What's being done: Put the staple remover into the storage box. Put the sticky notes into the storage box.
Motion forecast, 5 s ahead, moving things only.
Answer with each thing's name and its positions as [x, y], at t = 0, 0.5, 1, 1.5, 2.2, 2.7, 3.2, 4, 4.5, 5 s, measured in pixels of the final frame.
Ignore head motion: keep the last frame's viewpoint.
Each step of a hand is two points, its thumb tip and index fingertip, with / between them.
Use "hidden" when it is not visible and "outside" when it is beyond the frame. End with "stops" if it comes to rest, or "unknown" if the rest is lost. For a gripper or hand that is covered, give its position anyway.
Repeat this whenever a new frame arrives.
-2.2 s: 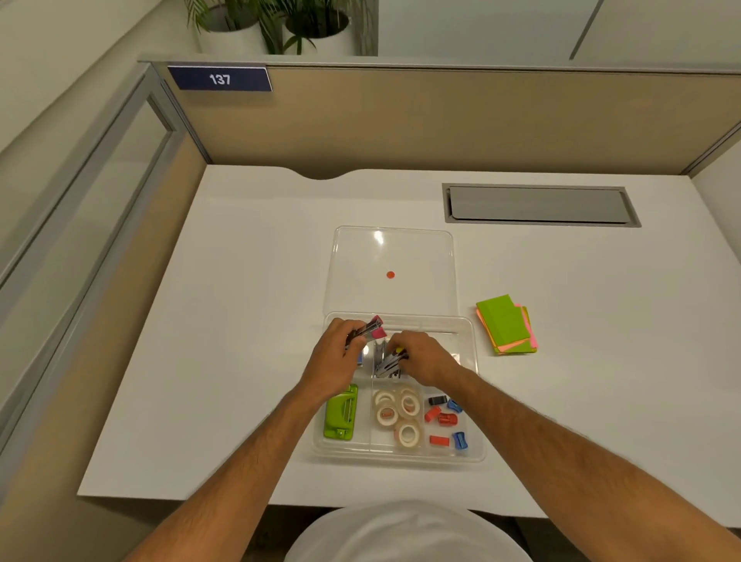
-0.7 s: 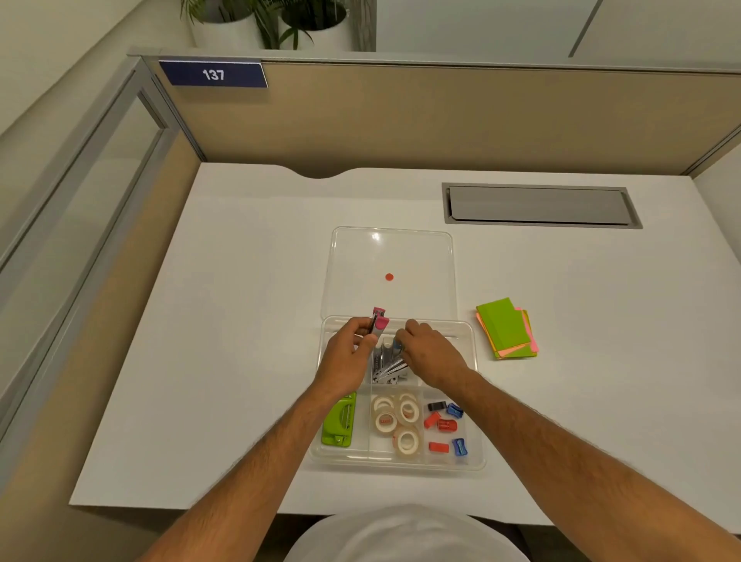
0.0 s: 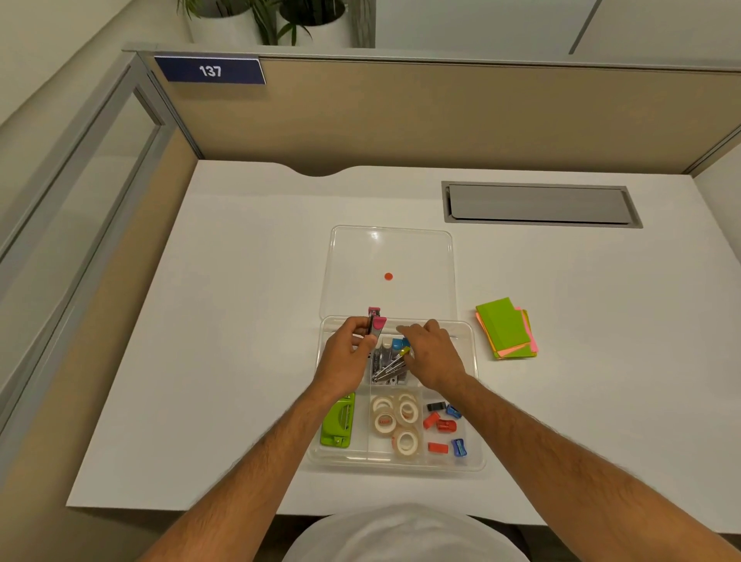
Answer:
pink and metal staple remover: [374, 322] [374, 327] [389, 333] [390, 352] [393, 355] [396, 356] [394, 354] stops
left hand: [371, 334]/[374, 322] [374, 338]/[366, 307] [384, 349]/[373, 327] [387, 368]/[372, 346] [378, 369]/[378, 347] [381, 370]/[378, 340] [435, 371]/[429, 337] [536, 380]/[522, 346] [537, 355]/[520, 325] [513, 332]/[490, 309]
right hand: [408, 353]/[400, 326] [403, 341]/[396, 328] [410, 334]/[407, 328] [417, 341]/[408, 340] [416, 342]/[407, 343] [416, 352]/[410, 341] [462, 364]/[460, 340] [557, 378]/[557, 340] [561, 355]/[564, 321] [551, 336]/[551, 315]

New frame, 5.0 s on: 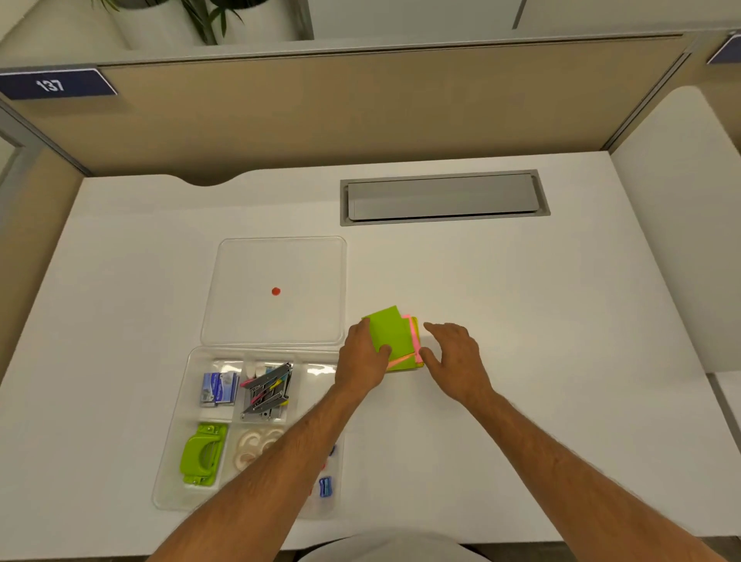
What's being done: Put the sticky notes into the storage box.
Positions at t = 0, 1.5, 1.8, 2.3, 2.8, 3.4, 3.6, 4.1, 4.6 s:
green sticky note pad: [390, 334] [390, 334] [375, 331] [355, 334] [352, 338] [324, 352] [313, 347] [241, 345] [239, 353]
orange sticky note pad: hidden [394, 359] [394, 359] [389, 343] [407, 357] [350, 426] [321, 415] [289, 408] [290, 403]
salmon sticky note pad: hidden hidden hidden hidden [395, 354] [335, 370] [319, 369] [259, 372] [255, 381]
left hand: [387, 346]/[368, 321] [381, 352]/[366, 324] [366, 347]/[357, 324] [347, 348]/[341, 327] [343, 362]/[318, 318] [339, 391]/[329, 369] [320, 391]/[307, 366] [235, 389]/[223, 362] [232, 397]/[218, 368]
right hand: [424, 348]/[429, 324] [413, 351]/[410, 329] [420, 343]/[419, 333] [404, 358]/[418, 338] [423, 352]/[423, 353] [374, 384]/[380, 371] [361, 378]/[364, 377] [338, 393]/[343, 388] [327, 393]/[331, 381]

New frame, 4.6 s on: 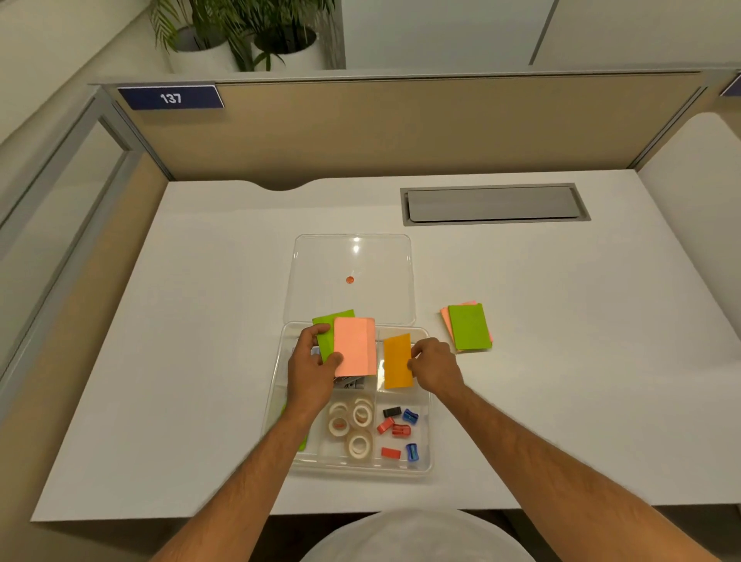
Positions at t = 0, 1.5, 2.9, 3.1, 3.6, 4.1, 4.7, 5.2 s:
green sticky note pad: [326, 329] [400, 368] hidden hidden hidden hidden hidden hidden
orange sticky note pad: [397, 360] [415, 382] hidden hidden hidden hidden hidden hidden
salmon sticky note pad: [354, 346] [432, 346] [399, 374] stops
green sticky note pad: [469, 327] [469, 327] [466, 311] [469, 309] [486, 302] [456, 320] [412, 346] [409, 354]
yellow sticky note pad: hidden hidden hidden hidden [473, 306] [424, 306] [385, 343] [364, 346]
left hand: [339, 358]/[329, 330] [390, 376]/[394, 347] [406, 331]/[410, 311] [407, 333]/[412, 312] [398, 334]/[405, 314] [407, 323]/[400, 307] [364, 349]/[361, 334] [347, 356]/[346, 338]
right hand: [413, 363]/[413, 355] [451, 351]/[458, 354] [450, 338]/[471, 322] [456, 334]/[473, 321] [491, 315]/[490, 321] [444, 311]/[442, 314] [414, 347]/[409, 349] [428, 358]/[424, 342]

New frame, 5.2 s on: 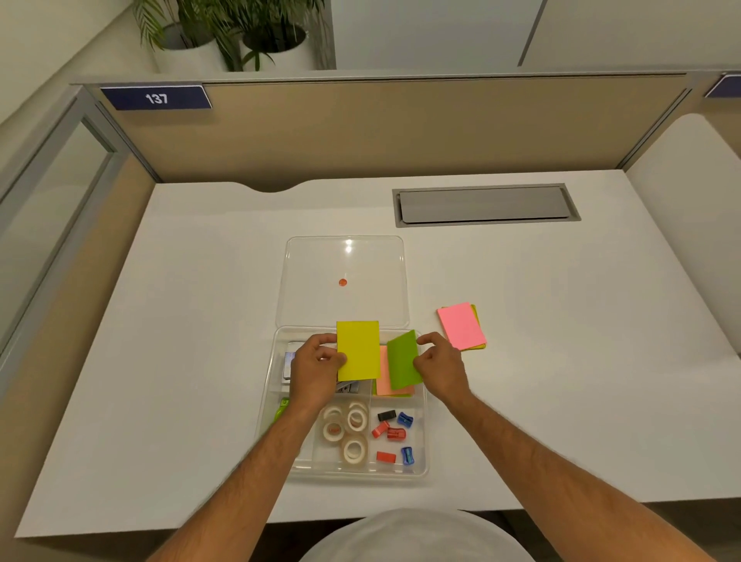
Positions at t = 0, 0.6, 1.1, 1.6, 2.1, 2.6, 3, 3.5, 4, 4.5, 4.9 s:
green sticky note pad: [403, 359] [390, 382] [390, 382] hidden hidden hidden hidden hidden hidden hidden hidden
yellow sticky note pad: [358, 350] [378, 352] [401, 358] [396, 372] stops
pink sticky note pad: [461, 326] [461, 326] [461, 326] [461, 326] [471, 319] [472, 317] [475, 317] [466, 310] [446, 312] [442, 316] [405, 338]
left hand: [341, 360]/[340, 343] [360, 359]/[359, 340] [354, 368]/[356, 346] [372, 359]/[372, 338] [457, 330]/[447, 309] [468, 338]/[439, 310] [463, 336]/[446, 314] [443, 329]/[441, 316] [426, 330]/[424, 317] [423, 331]/[421, 319] [383, 348]/[384, 331]
right hand: [422, 361]/[418, 345] [400, 349]/[399, 356] [417, 358]/[419, 355] [418, 355]/[419, 344] [494, 344]/[490, 338] [514, 345]/[507, 340] [519, 341]/[512, 337] [488, 329]/[490, 319] [475, 339]/[482, 315] [485, 327]/[484, 322] [480, 317]/[479, 310]

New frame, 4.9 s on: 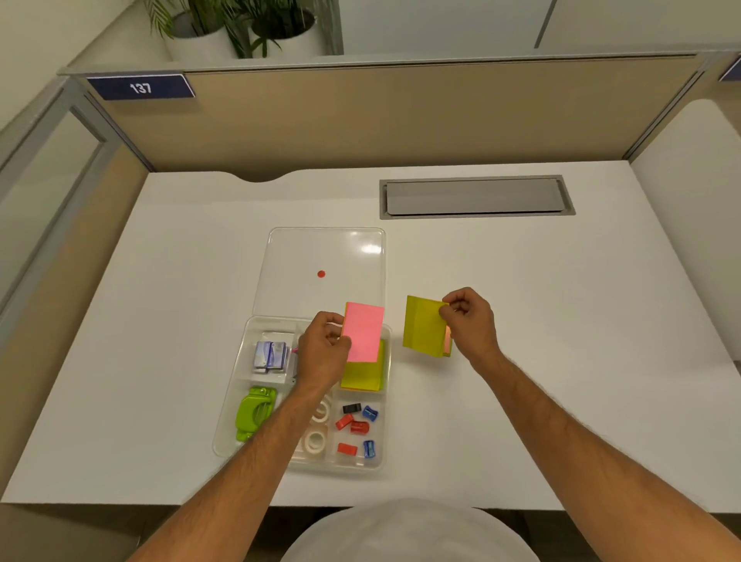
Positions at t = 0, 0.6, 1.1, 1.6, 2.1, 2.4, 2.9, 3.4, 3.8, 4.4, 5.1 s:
pink sticky note pad: [362, 333] [363, 359] [363, 379] [363, 379] [363, 379] [363, 379] [363, 379] hidden hidden hidden hidden
yellow sticky note pad: [425, 326] [409, 347] [377, 346] [362, 336] [356, 334] [353, 336] [352, 356] [307, 395] [307, 395] [307, 395] hidden
salmon sticky note pad: [447, 341] [447, 341] [447, 341] [431, 325] [430, 329] [433, 323] [435, 309] [381, 320] [381, 317] [364, 354] [371, 369]
green sticky note pad: hidden hidden hidden hidden [430, 355] [430, 351] [427, 336] [376, 354] [341, 349] [321, 351] [348, 344]
left hand: [344, 342]/[344, 325] [349, 360]/[349, 348] [369, 347]/[364, 336] [353, 344]/[353, 342] [345, 350]/[345, 350] [344, 350]/[346, 349] [352, 354]/[353, 337] [347, 345]/[351, 331] [319, 360]/[325, 346] [300, 362]/[305, 345] [324, 353]/[327, 335]
right hand: [446, 314]/[445, 307] [439, 333]/[438, 327] [409, 331]/[408, 325] [439, 326]/[450, 313] [436, 341]/[456, 318] [447, 326]/[455, 318] [447, 316]/[454, 311] [394, 327]/[397, 319] [393, 322]/[389, 321] [367, 350]/[377, 341] [368, 342]/[366, 347]

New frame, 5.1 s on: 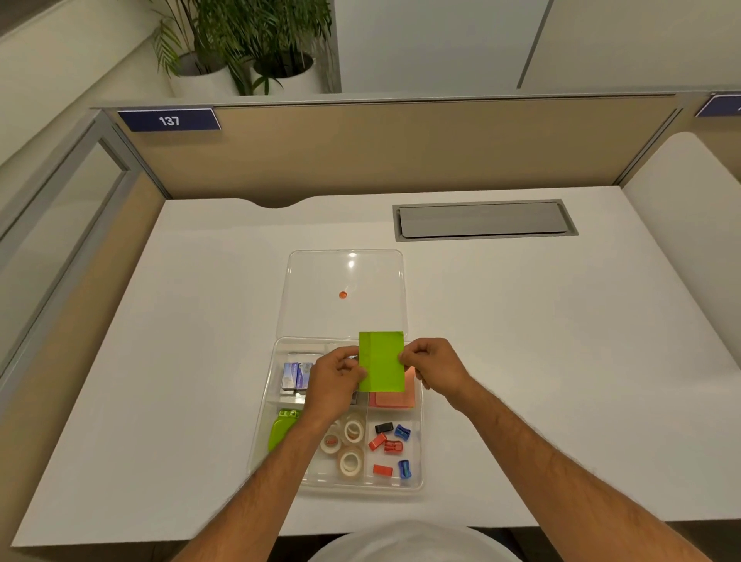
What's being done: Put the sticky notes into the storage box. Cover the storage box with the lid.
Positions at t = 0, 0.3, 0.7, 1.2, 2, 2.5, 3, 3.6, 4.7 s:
green sticky note pad: [381, 362] [395, 372] [390, 376] stops
clear plastic lid with red dot: [343, 294] [343, 294] [343, 294] [343, 294] [342, 284] [351, 269] [363, 363] [344, 416] [340, 409]
left hand: [360, 370]/[363, 353] [349, 362]/[351, 346] [338, 351]/[341, 337] [300, 315]/[304, 306] [278, 300]/[276, 289] [270, 291]/[267, 272] [266, 417]/[262, 390] [250, 452]/[248, 423] [265, 387]/[259, 371]
right hand: [404, 358]/[403, 363] [412, 367]/[412, 374] [405, 366]/[409, 370] [414, 317]/[414, 313] [405, 304]/[407, 293] [435, 297]/[435, 283] [468, 390]/[463, 372] [438, 449]/[437, 440] [422, 380]/[422, 376]

